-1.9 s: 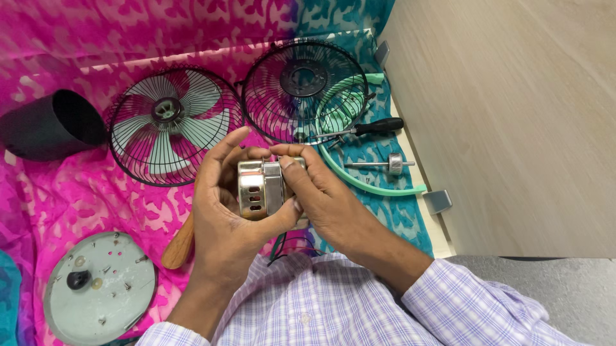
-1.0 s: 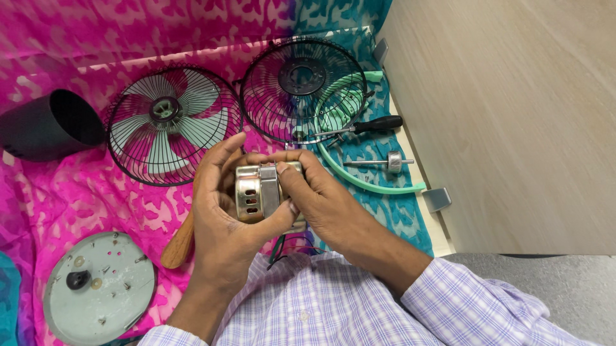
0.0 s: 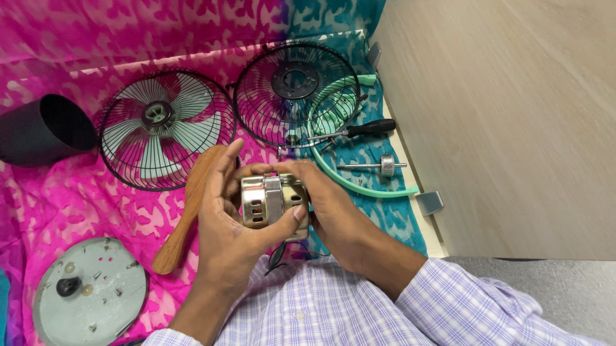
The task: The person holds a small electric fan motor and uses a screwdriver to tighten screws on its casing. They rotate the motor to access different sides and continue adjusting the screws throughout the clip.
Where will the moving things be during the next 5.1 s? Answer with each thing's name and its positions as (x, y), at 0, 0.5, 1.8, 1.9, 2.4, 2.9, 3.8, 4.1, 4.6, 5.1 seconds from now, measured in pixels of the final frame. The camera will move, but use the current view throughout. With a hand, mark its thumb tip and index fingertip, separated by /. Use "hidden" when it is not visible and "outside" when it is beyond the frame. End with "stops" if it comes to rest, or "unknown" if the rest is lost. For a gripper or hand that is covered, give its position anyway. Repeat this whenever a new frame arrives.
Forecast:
silver metal fan motor: (272, 201) (275, 200) (275, 199) (277, 199) (268, 211) (259, 215) (257, 211) stops
black-handled screwdriver: (356, 131) (356, 131) (356, 131) (356, 131) (353, 130) (350, 141) (296, 173) (288, 170) (289, 174) (266, 164)
left hand: (299, 216)/(243, 144) (299, 210)/(246, 141) (305, 209)/(254, 147) (305, 209)/(253, 147) (288, 226)/(261, 170) (278, 228)/(253, 180) (273, 211)/(263, 199) (272, 211)/(262, 198) (273, 211)/(263, 198) (280, 201)/(269, 199)
right hand: (298, 158)/(270, 167) (294, 170)/(277, 176) (297, 172)/(280, 170) (300, 168)/(278, 171) (367, 141)/(374, 123) (365, 151)/(365, 134) (299, 166)/(311, 146) (286, 168)/(301, 144) (286, 170)/(304, 148) (231, 160)/(269, 150)

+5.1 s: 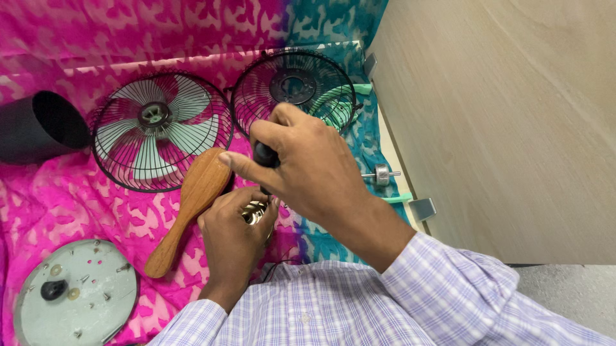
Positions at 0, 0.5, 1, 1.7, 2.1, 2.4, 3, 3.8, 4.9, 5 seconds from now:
black-handled screwdriver: (267, 168) (278, 175) (278, 172) (281, 174) (265, 181) (271, 176) (271, 183) (266, 175) (258, 179) (265, 179)
left hand: (276, 206)/(265, 203) (279, 220)/(265, 196) stops
right hand: (230, 164)/(267, 154) (257, 165)/(272, 135) (259, 155)/(263, 131) (274, 150)/(305, 155) (275, 170)/(247, 140) (262, 165)/(272, 127) (287, 170)/(271, 151) (252, 169)/(258, 151) (269, 173)/(243, 150) (277, 175)/(257, 154)

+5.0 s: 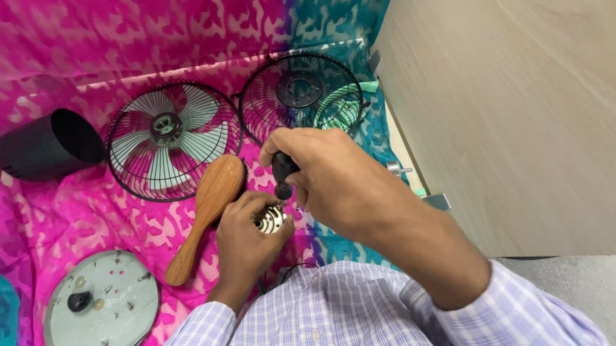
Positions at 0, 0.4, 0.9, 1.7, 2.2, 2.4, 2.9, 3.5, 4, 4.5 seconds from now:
black-handled screwdriver: (283, 185) (288, 176) (294, 171) (289, 174) (292, 175) (291, 177) (291, 181) (289, 180) (296, 183) (299, 182)
right hand: (292, 180)/(271, 160) (297, 164)/(276, 138) (270, 175)/(289, 162) (281, 160)/(286, 133) (277, 153)/(294, 144) (289, 168)/(275, 137) (271, 165)/(301, 153) (281, 174)/(289, 143) (289, 161)/(288, 141) (292, 168)/(319, 142)

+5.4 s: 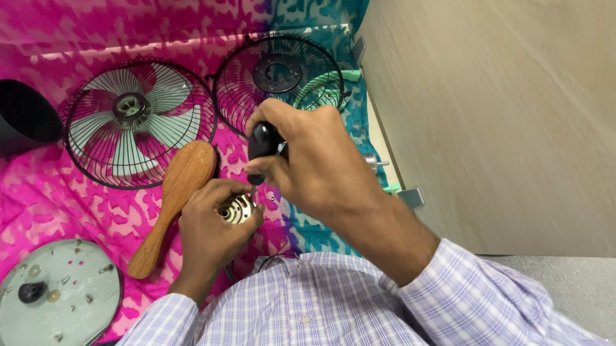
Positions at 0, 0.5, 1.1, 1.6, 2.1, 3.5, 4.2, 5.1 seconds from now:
right hand: (241, 161)/(254, 134) (238, 144)/(261, 128) (250, 154)/(266, 127) (241, 142)/(293, 158) (275, 150)/(259, 127) (262, 155)/(286, 140) (247, 179)/(240, 146) (234, 144)/(261, 138)

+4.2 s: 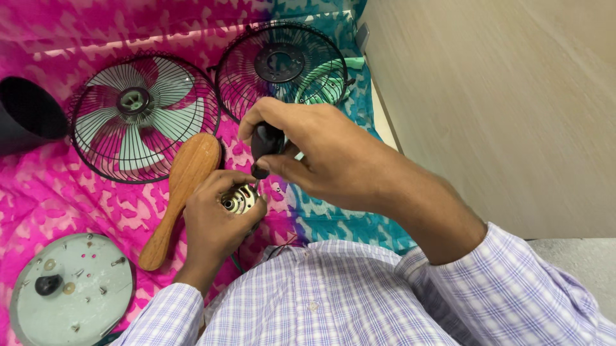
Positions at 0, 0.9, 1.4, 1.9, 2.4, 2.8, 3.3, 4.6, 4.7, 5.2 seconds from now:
silver metal fan motor: (239, 199) (241, 199) (242, 200) (239, 204) (236, 203) (241, 207) (245, 191) (263, 203) stops
black-handled screwdriver: (262, 164) (265, 157) (304, 155) (328, 154) (299, 176) (300, 154) (319, 154) (317, 154) (319, 153) (322, 148)
left hand: (260, 200)/(253, 182) (262, 199)/(255, 181) (267, 204)/(250, 178) (260, 227)/(224, 159) (259, 219)/(229, 180) (247, 244)/(243, 182) (268, 209)/(225, 166) (268, 239)/(267, 181) (274, 231)/(255, 163) (256, 211)/(261, 155)
right hand: (254, 167)/(245, 133) (239, 133)/(265, 126) (304, 116)/(313, 124) (301, 117)/(328, 118) (283, 191)/(288, 184) (281, 151)/(294, 141) (323, 118)/(339, 113) (334, 120)/(343, 116) (335, 121)/(344, 116) (339, 115)/(348, 112)

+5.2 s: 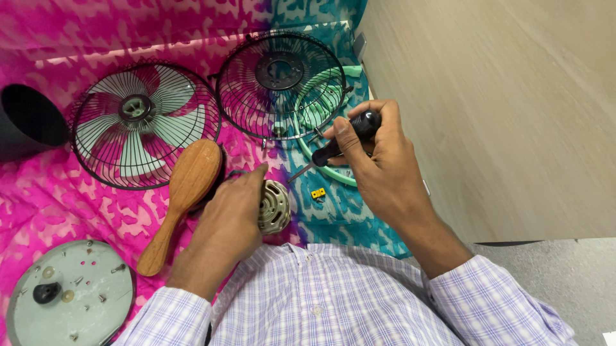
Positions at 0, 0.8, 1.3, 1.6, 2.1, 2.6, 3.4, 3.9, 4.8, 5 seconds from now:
silver metal fan motor: (269, 207) (268, 205) (272, 203) (271, 202) (273, 200) (274, 198) (278, 194) (272, 198) stops
black-handled screwdriver: (325, 154) (337, 168) (325, 170) (321, 166) (319, 166) (301, 166) (305, 159) (305, 149) (308, 155) (308, 159)
left hand: (259, 217)/(263, 162) (289, 238)/(245, 172) (294, 216)/(269, 165) (291, 212)/(273, 178) (292, 210)/(278, 175) (295, 207)/(277, 176) (295, 186)/(292, 179) (293, 185)/(289, 178) (299, 184)/(292, 174) (297, 184)/(293, 181)
right hand: (342, 122)/(350, 119) (360, 139)/(370, 133) (338, 145)/(351, 135) (332, 145)/(349, 133) (284, 166)/(318, 158) (303, 168)/(291, 139) (304, 161)/(292, 135) (280, 136)/(290, 119) (293, 145)/(308, 127) (296, 142)/(334, 151)

